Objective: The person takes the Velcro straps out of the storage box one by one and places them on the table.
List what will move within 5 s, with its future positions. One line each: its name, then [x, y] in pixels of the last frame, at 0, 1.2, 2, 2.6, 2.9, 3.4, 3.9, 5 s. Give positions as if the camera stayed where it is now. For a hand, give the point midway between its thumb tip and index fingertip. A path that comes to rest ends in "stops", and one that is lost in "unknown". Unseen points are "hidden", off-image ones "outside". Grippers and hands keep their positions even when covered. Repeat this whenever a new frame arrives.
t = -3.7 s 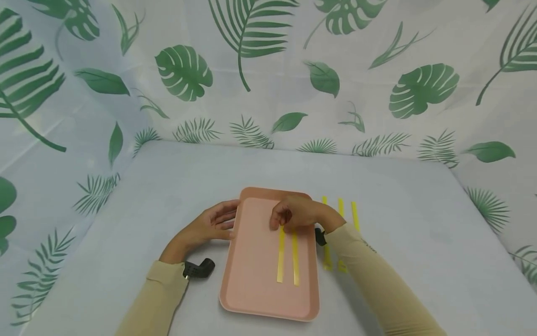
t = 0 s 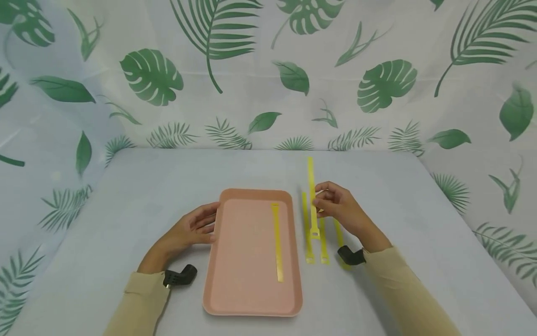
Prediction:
yellow Velcro strap: [313, 198] [345, 216] [350, 228] stops
right hand: [322, 198] [354, 215] [358, 224] [361, 225] [359, 218] [344, 213] [329, 210] [300, 210]

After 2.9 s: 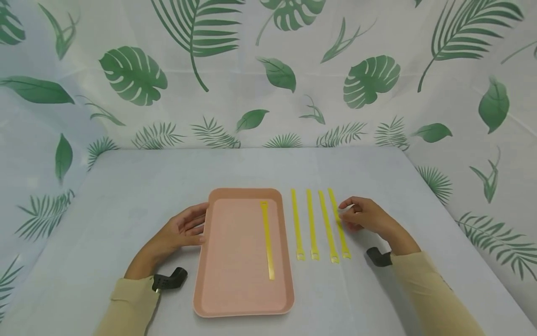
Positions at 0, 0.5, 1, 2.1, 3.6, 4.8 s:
yellow Velcro strap: [268, 239] [268, 239] [268, 239] [268, 239] [267, 239] [254, 219]
right hand: [347, 213] [333, 209] [319, 207] [289, 208] [274, 220] [265, 213]

